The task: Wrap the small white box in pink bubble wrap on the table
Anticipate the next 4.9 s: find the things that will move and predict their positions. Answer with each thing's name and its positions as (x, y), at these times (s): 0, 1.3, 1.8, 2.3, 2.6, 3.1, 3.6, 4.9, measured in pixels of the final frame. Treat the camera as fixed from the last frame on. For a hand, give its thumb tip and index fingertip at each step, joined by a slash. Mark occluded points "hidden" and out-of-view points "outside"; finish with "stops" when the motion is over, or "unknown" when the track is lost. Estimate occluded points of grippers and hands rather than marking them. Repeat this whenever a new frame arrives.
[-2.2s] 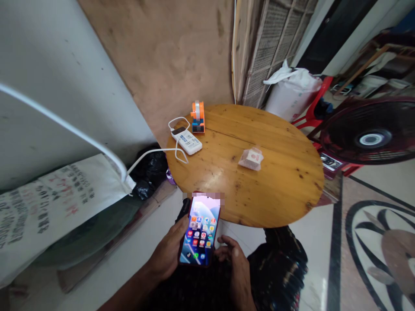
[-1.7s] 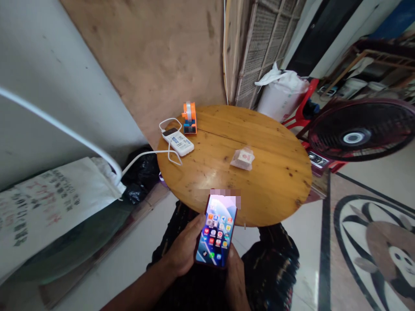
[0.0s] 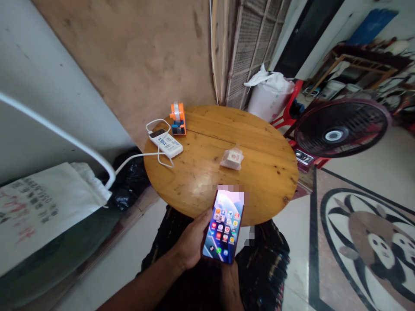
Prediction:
smartphone with lit screen: (224, 225) (134, 231) (95, 228) (35, 223) hidden hidden hidden hidden
left hand: (214, 210)/(223, 209) (127, 220)/(142, 213) unknown
right hand: (220, 248)/(210, 253) (222, 248)/(209, 242) (218, 250)/(206, 242) (214, 250)/(210, 240) (253, 174)/(253, 169) (247, 153)/(247, 149) (240, 144)/(241, 147) (240, 151)/(237, 154)

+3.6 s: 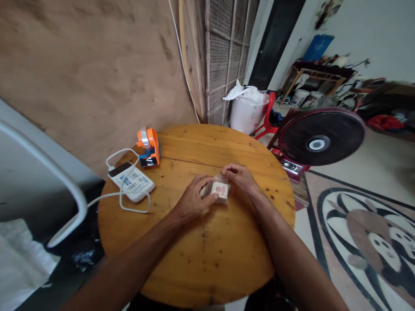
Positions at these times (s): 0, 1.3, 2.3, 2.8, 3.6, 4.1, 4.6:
left hand: (215, 194)/(217, 181) (217, 190)/(220, 175) (217, 189)/(219, 178) (217, 190)/(219, 177) (215, 194)/(215, 172) stops
right hand: (222, 172)/(224, 174) (224, 182)/(220, 187) (226, 183)/(219, 184) (231, 177)/(224, 177) (230, 179)/(227, 178) (232, 179)/(228, 175) (230, 183)/(225, 178)

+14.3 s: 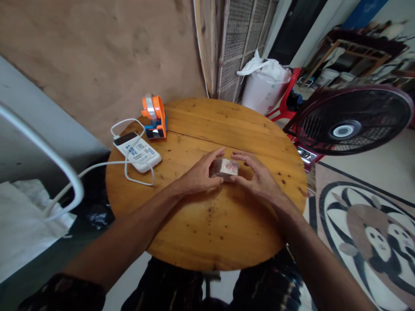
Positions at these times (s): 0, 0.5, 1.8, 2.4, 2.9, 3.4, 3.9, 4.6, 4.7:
small white box with red logo: (228, 169) (230, 171) (233, 168) (232, 174) (230, 175) (232, 176) (230, 181) (226, 183) (226, 182)
pink bubble wrap sheet: (226, 169) (229, 172) (233, 168) (232, 174) (231, 174) (236, 173) (237, 169) (234, 165) (235, 165)
left hand: (221, 180)/(225, 149) (220, 177)/(229, 149) (218, 177)/(226, 148) (223, 186)/(230, 157) (222, 187)/(232, 157) (227, 189)/(230, 153) (224, 168)/(229, 148) (216, 149)/(229, 150) (216, 149)/(230, 150)
right hand: (231, 176)/(231, 159) (232, 167)/(229, 162) (232, 183)/(241, 159) (231, 183)/(233, 165) (230, 172)/(225, 173) (238, 157)/(238, 161) (247, 138)/(248, 145) (247, 153)/(247, 150) (238, 169)/(240, 164)

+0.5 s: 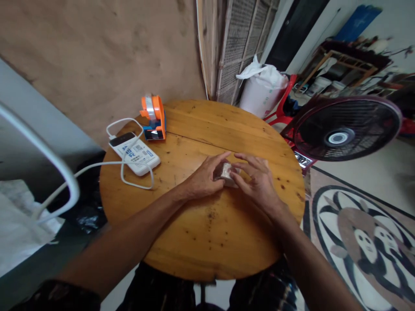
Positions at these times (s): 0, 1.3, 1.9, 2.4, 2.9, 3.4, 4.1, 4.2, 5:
small white box with red logo: (229, 174) (232, 171) (231, 178) (229, 179) (231, 181) (230, 186) (225, 188) (225, 187) (234, 183)
pink bubble wrap sheet: (227, 175) (232, 171) (230, 177) (230, 177) (235, 176) (235, 172) (233, 168) (233, 168) (239, 171)
left hand: (221, 181)/(231, 154) (220, 182)/(228, 152) (225, 192)/(232, 161) (224, 192)/(234, 161) (229, 195)/(232, 157) (228, 175)/(232, 153) (220, 154)/(231, 155) (220, 154)/(232, 155) (234, 194)/(234, 170)
right hand: (233, 172)/(231, 166) (233, 188)/(242, 164) (233, 188)/(235, 170) (232, 178)/(227, 178) (242, 163)/(241, 167) (250, 143)/(250, 150) (251, 159)/(250, 156) (242, 175)/(243, 170) (257, 176)/(255, 184)

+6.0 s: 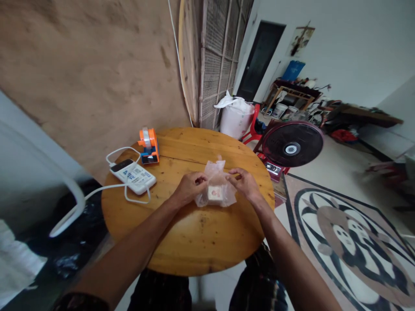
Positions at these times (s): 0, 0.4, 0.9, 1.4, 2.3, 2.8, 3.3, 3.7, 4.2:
pink bubble wrap sheet: (216, 185) (212, 182) (211, 183) (208, 180) (209, 175) (210, 176) (208, 183) (208, 187) (209, 189)
left hand: (206, 183)/(207, 183) (190, 172)/(188, 177) (196, 170)/(193, 165) (189, 167)/(191, 171) (192, 165)/(188, 167) (200, 171)/(198, 170) (210, 214)/(218, 220) (209, 215)/(213, 221) (216, 217)/(216, 220)
right hand: (228, 177)/(229, 176) (234, 173)/(234, 182) (229, 176)/(230, 169) (239, 163)/(235, 168) (234, 163)/(233, 169) (232, 163)/(230, 168) (231, 163)/(229, 168) (230, 164)/(229, 168) (226, 168)/(223, 167)

